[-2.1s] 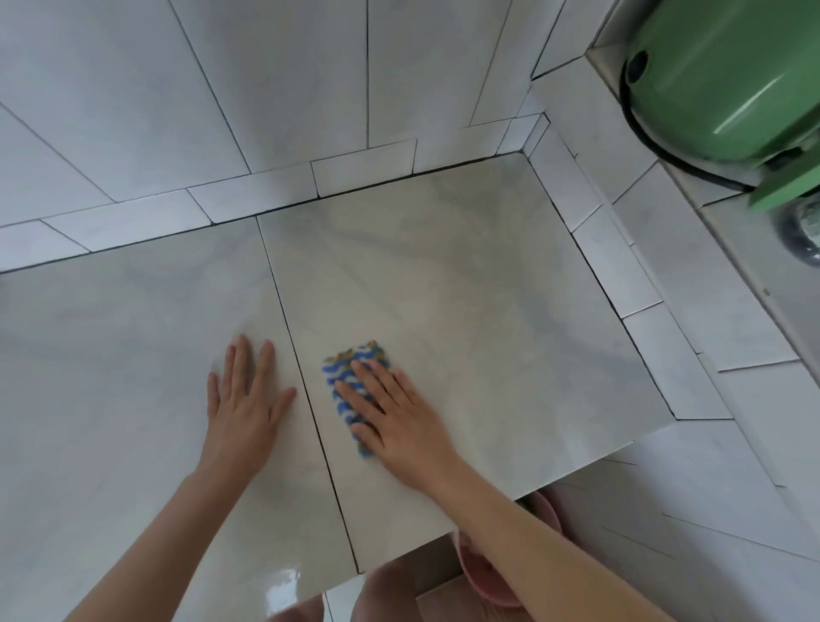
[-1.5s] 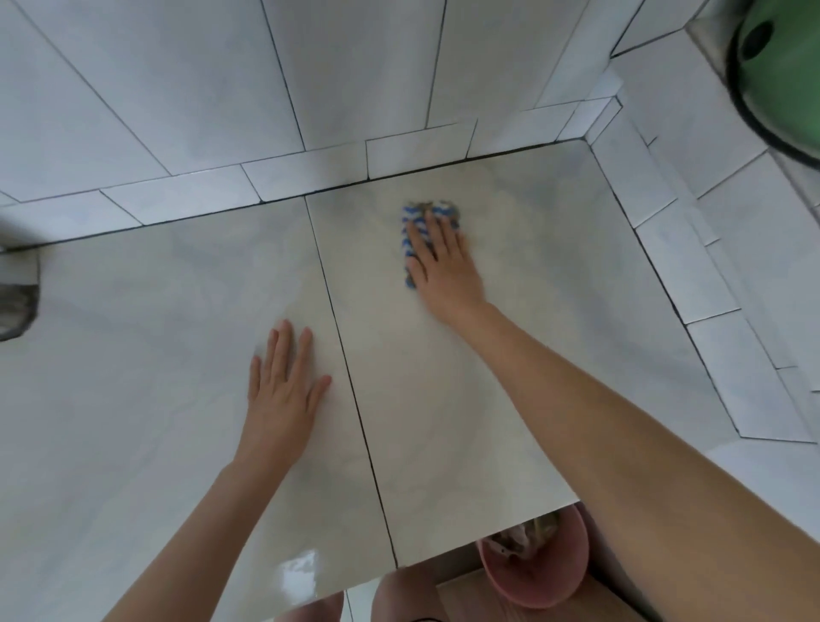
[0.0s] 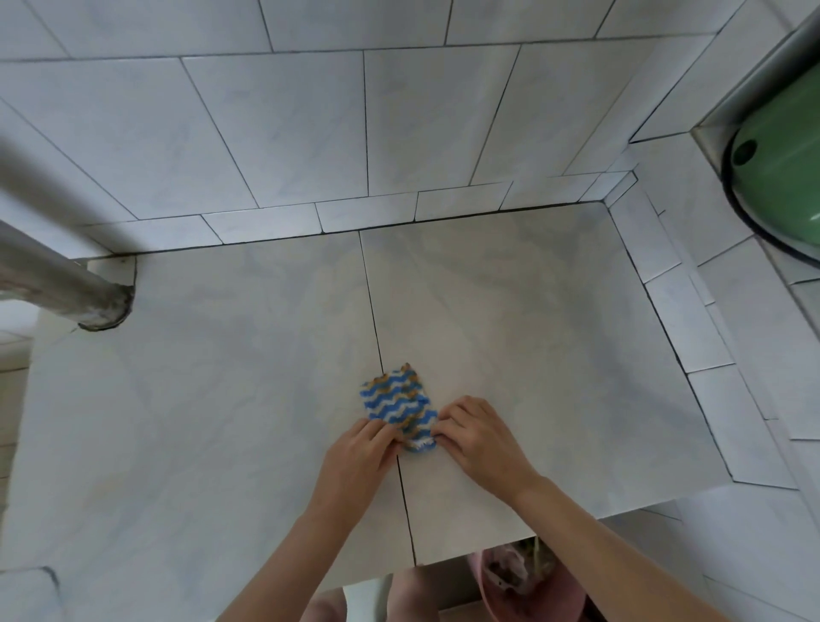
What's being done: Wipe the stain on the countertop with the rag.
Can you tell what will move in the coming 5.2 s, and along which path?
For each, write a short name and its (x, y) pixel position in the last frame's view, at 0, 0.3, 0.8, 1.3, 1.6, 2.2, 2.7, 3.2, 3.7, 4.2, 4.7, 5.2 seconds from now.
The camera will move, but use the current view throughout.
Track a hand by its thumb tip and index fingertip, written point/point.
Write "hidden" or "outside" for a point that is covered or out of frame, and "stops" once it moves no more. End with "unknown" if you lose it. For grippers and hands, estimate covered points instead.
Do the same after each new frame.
blue and white zigzag rag: (400, 407) (414, 400) (393, 344) (392, 349) (392, 346) (381, 344) (341, 348) (310, 401) (368, 336) (426, 361) (488, 379) (644, 420)
left hand: (400, 445)/(399, 448) (389, 413)/(397, 406) (370, 321)/(380, 319) (376, 369)/(383, 353) (375, 368)/(389, 355) (288, 381)/(271, 348) (266, 393)/(242, 356) (253, 385)/(241, 354) (277, 396)/(238, 352) (286, 394)/(246, 357) (353, 388)/(328, 349) (396, 392)/(376, 351)
right hand: (435, 430)/(437, 432) (436, 417)/(434, 418) (418, 310)/(416, 311) (409, 354)/(400, 340) (407, 349)/(401, 343) (359, 349)/(378, 333) (330, 369)/(325, 338) (315, 422)/(294, 394) (347, 354)/(348, 330) (410, 376)/(411, 335) (464, 394)/(477, 356) (619, 422)/(646, 395)

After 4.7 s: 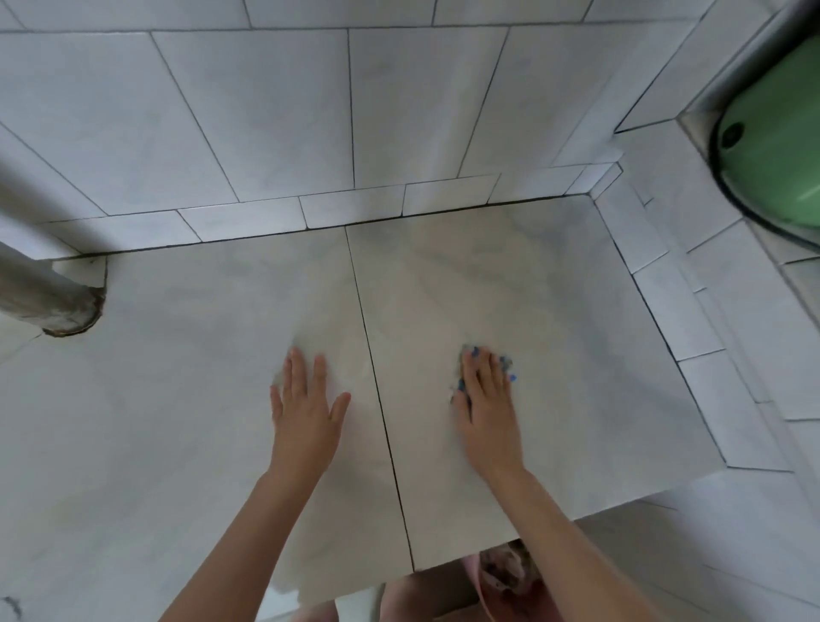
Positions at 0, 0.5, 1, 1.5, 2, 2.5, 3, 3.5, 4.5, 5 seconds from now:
blue and white zigzag rag: (483, 373) (639, 409) (506, 489) (617, 451) (646, 371) (553, 318) (477, 286) (581, 213) (400, 268) (383, 238)
left hand: (343, 388)/(316, 348) (388, 391)/(366, 349) (419, 400)/(394, 356) (426, 394)/(399, 350) (426, 363)/(408, 322) (409, 342)/(393, 302) (396, 325)/(379, 286) (397, 323)/(382, 283) (295, 369)/(272, 337) (259, 387)/(242, 355)
right hand: (459, 390)/(470, 350) (614, 413)/(639, 384) (482, 510)/(491, 461) (589, 461)/(595, 438) (623, 365)/(647, 345) (533, 331)/(534, 307) (462, 305)/(457, 273) (561, 208)/(586, 195) (382, 290)/(380, 260) (358, 244)/(381, 217)

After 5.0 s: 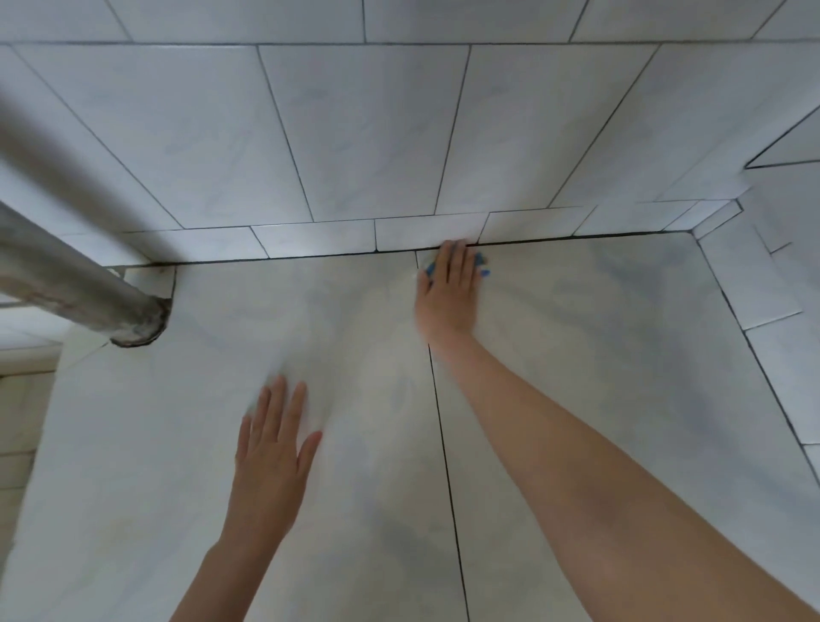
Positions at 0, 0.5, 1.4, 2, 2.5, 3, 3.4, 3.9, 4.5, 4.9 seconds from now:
blue and white zigzag rag: (456, 267) (515, 269) (389, 336) (455, 418) (445, 458) (275, 593) (473, 598) (227, 596) (217, 524) (402, 371)
left hand: (319, 427)/(300, 385) (321, 430)/(297, 385) (320, 434)/(296, 384) (294, 472)/(268, 426) (237, 541)/(224, 479) (186, 587)/(188, 517) (168, 605)/(179, 524) outside/(124, 549) (111, 547)/(88, 491) (118, 519)/(88, 464)
right hand: (429, 272)/(455, 243) (502, 283)/(503, 274) (378, 368)/(372, 335) (432, 449)/(436, 408) (435, 489)/(438, 441) outside/(262, 583) outside/(477, 571) outside/(221, 587) (196, 573)/(202, 515) (376, 397)/(402, 352)

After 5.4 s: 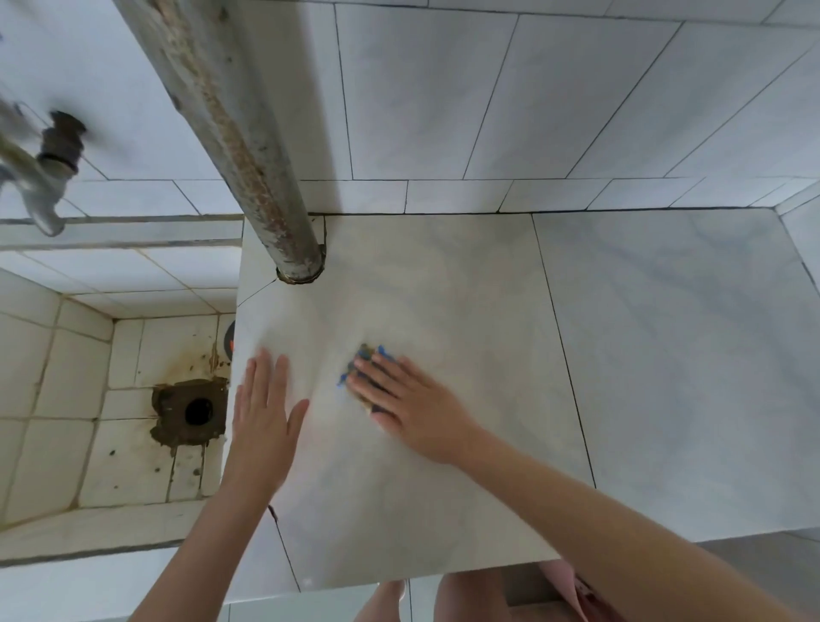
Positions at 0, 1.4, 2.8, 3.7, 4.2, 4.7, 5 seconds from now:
blue and white zigzag rag: (368, 375) (350, 224) (242, 455) (237, 385) (318, 492) (126, 554) (94, 554)
left hand: (304, 398)/(278, 356) (305, 385)/(278, 346) (192, 571)/(152, 534) (170, 581)/(127, 543) (116, 590)/(90, 550) (16, 614)/(4, 568) outside
right hand: (376, 403)/(360, 374) (344, 247)/(333, 215) (248, 492)/(223, 455) (231, 418)/(222, 384) (307, 536)/(311, 493) (125, 612)/(109, 553) (130, 598)/(60, 547)

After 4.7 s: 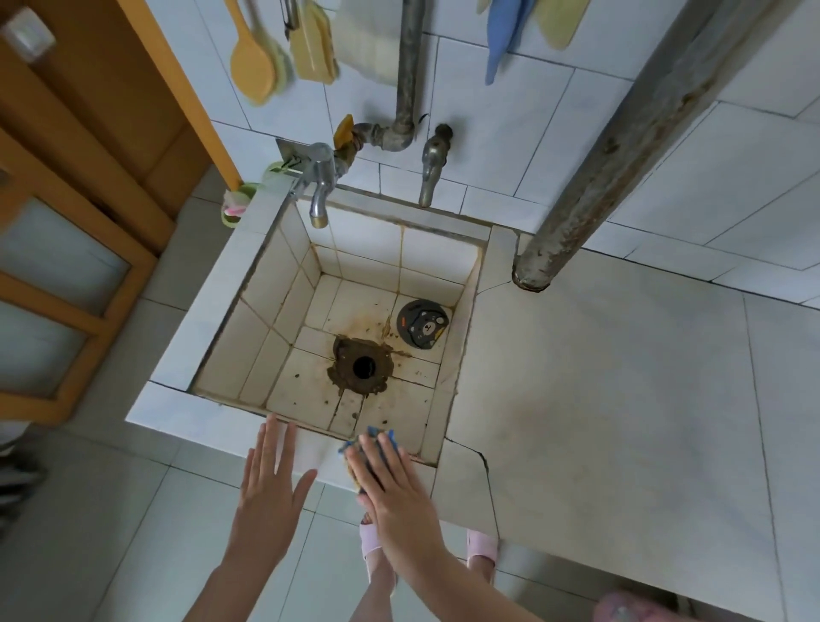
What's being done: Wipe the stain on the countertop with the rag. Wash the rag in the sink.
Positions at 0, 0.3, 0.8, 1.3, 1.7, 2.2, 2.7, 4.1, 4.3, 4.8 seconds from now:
blue and white zigzag rag: (369, 451) (340, 443) (333, 363) (344, 346) (323, 297) (308, 254) (309, 241) (320, 246) (318, 252) (343, 257)
chrome faucet lever handle: (310, 169) (310, 169) (310, 169) (310, 169) (310, 169) (314, 168) (325, 171) (330, 176) stops
left hand: (313, 460)/(291, 427) (279, 451)/(264, 416) (290, 358)/(298, 342) (326, 341)/(327, 341) (307, 289)/(308, 288) (291, 242)/(295, 243) (293, 229)/(296, 228) (302, 231)/(308, 230) (299, 238)/(305, 236) (305, 245)/(321, 248)
right hand: (363, 494)/(358, 446) (352, 487)/(325, 427) (340, 358)/(337, 358) (364, 326)/(353, 335) (332, 197)/(348, 170) (287, 188)/(328, 158) (314, 201)/(330, 149) (335, 238)/(341, 238) (343, 241)/(341, 242) (368, 233)/(366, 235)

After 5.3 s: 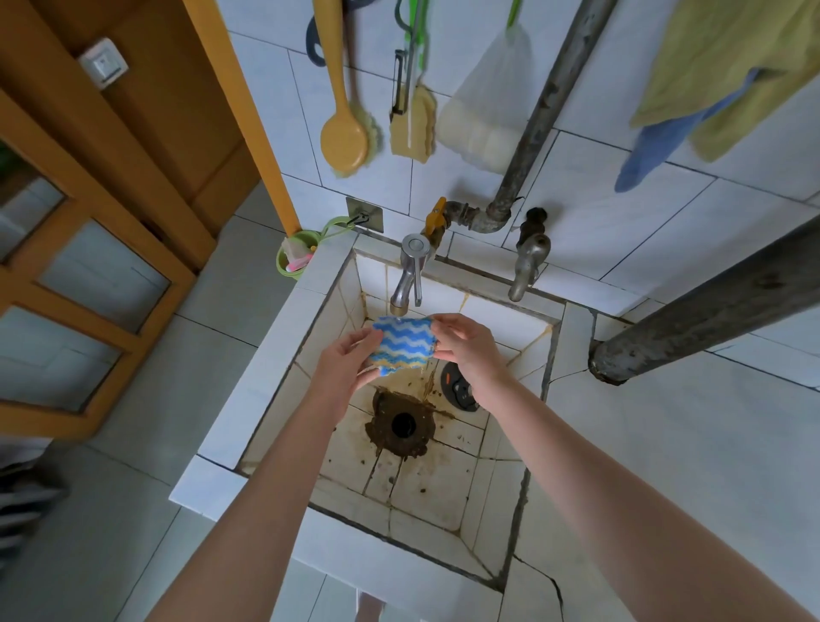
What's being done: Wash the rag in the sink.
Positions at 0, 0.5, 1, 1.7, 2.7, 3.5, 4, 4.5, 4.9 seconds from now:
blue and white zigzag rag: (402, 342) (376, 334) (417, 326) (384, 321) (399, 328) (405, 344) (404, 354) (407, 352) (411, 330)
left hand: (378, 332)/(379, 331) (354, 328)/(353, 320) (367, 312)/(391, 315) (341, 310)/(359, 311) (365, 325)/(378, 335) (393, 330)/(399, 319) (386, 335)/(395, 332) (400, 339)/(399, 325) (383, 316)/(396, 313)
right hand: (432, 322)/(427, 323) (410, 314)/(404, 313) (450, 308)/(445, 306) (418, 305)/(414, 302) (421, 320)/(412, 313) (411, 321)/(408, 328) (421, 334)/(420, 332) (425, 332)/(423, 330) (431, 307)/(431, 305)

